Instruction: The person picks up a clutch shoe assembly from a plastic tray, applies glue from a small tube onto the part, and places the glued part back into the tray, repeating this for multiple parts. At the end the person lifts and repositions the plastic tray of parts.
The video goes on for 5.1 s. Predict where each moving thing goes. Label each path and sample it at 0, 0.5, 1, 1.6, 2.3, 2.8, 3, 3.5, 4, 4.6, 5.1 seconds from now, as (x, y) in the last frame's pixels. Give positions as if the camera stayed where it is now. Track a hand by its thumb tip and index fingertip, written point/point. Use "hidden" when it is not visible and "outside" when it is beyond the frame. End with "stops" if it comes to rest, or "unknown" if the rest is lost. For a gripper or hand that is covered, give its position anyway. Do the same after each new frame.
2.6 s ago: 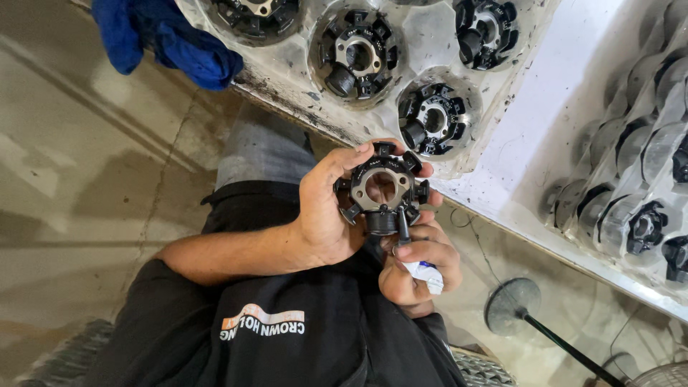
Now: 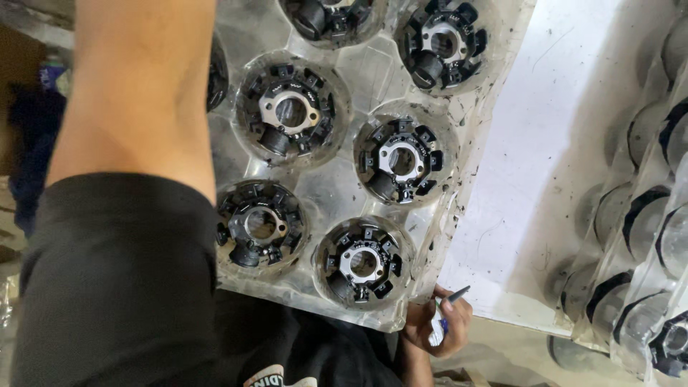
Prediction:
small white glue tube with dark nozzle: (439, 320) (438, 322) (468, 328) outside outside outside outside outside outside outside outside
black round clutch assembly with metal hub: hidden hidden (407, 189) outside outside outside outside outside (325, 383) outside outside
right hand: (429, 298)/(452, 309) (434, 303)/(451, 307) (464, 320)/(481, 314) outside outside outside outside outside outside outside outside

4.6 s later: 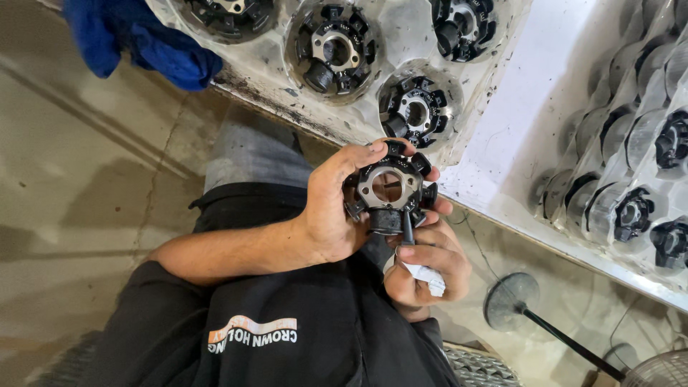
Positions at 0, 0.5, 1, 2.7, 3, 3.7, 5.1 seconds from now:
small white glue tube with dark nozzle: (418, 269) (414, 270) (420, 304) (451, 188) (458, 181) (382, 221) (146, 59)
black round clutch assembly with metal hub: (388, 189) (385, 189) (352, 182) hidden hidden hidden hidden
left hand: (373, 145)/(411, 152) (371, 142)/(408, 153) (320, 132)/(376, 140) unknown
right hand: (414, 242)/(416, 251) (401, 243)/(406, 248) (400, 289)/(405, 284) (451, 171)/(463, 172) (459, 166)/(472, 169) (387, 224)/(401, 217) (489, 197)/(519, 201)

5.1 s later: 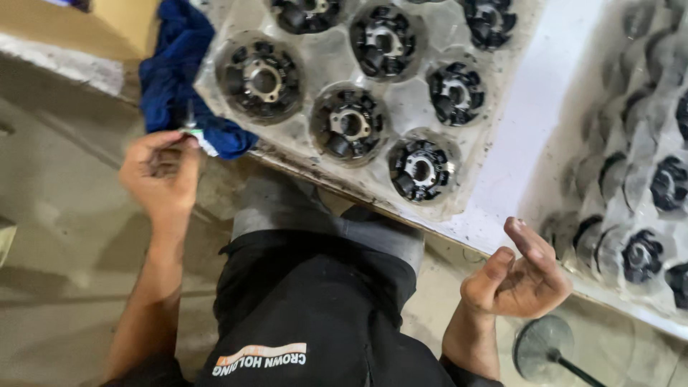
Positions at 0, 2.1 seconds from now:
left hand: (194, 132)/(178, 127) (289, 186)/(274, 176)

